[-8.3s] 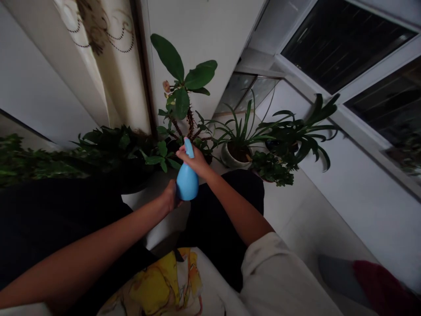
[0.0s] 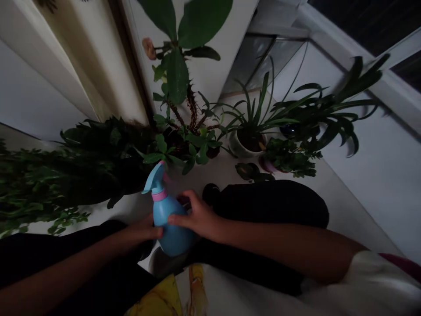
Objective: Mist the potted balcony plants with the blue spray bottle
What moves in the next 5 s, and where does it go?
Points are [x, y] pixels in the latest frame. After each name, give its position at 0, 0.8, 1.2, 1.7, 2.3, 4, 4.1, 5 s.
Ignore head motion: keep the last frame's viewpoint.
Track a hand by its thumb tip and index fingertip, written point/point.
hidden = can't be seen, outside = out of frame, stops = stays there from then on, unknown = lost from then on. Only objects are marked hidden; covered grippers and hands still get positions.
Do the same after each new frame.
blue spray bottle: [168, 218] [195, 235] [196, 220] [198, 213] [205, 212] hidden outside [266, 178]
left hand: [164, 227]/[180, 213] [201, 238]/[196, 217] [199, 224]/[194, 207] [202, 217]/[196, 204] [210, 215]/[204, 201] [277, 107]/[273, 117] [275, 139]/[272, 143] [234, 144]/[236, 147]
right hand: [165, 223]/[176, 196] [191, 226]/[193, 195] [192, 210]/[195, 189] [195, 202]/[197, 187] [191, 196]/[196, 183] unknown

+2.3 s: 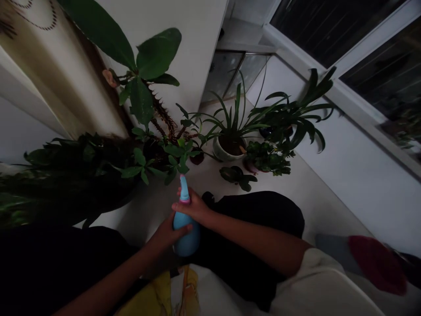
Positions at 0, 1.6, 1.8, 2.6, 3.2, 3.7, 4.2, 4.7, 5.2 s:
blue spray bottle: [185, 222] hidden outside [244, 181] [230, 190] [226, 193] [231, 197] [228, 197] [223, 193]
left hand: [191, 224]/[187, 210] [226, 127]/[227, 133] [241, 147]/[240, 151] [216, 151]/[218, 153] [212, 163]/[216, 160] [210, 163]/[214, 160] [210, 160]/[213, 157] [211, 167]/[213, 166] [206, 166]/[204, 167]

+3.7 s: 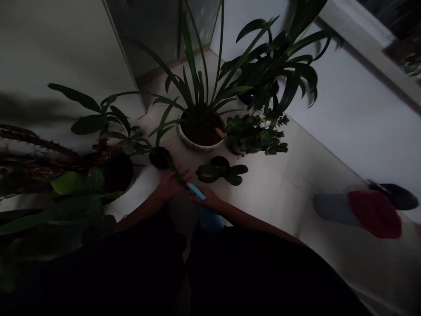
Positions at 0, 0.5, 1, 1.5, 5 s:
left hand: [177, 172]/[182, 164] [174, 168]/[180, 160] [181, 174]/[186, 170] [174, 175]/[174, 174] unknown
right hand: [189, 198]/[190, 196] [196, 205]/[196, 203] [201, 208]/[199, 206] [196, 209]/[194, 205] unknown

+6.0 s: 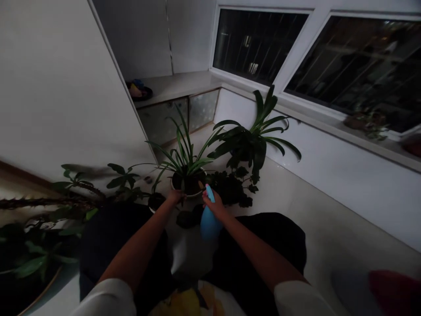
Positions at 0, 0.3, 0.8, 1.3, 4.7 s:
blue spray bottle: [210, 217] [214, 228] [211, 229] [204, 225] [204, 208]
right hand: [201, 197]/[201, 194] [196, 206]/[194, 202] [192, 208]/[193, 207] [188, 210]/[189, 209] [189, 200]/[189, 198]

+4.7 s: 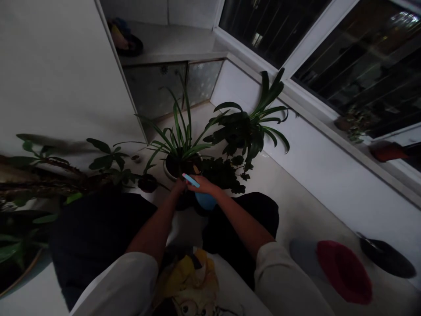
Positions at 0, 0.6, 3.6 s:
blue spray bottle: [203, 195] [216, 189] [208, 206]
left hand: [189, 171]/[188, 168] [208, 202]/[209, 185] [199, 180]/[196, 175]
right hand: [188, 187]/[188, 185] [223, 170]/[213, 158] [195, 195]/[196, 191]

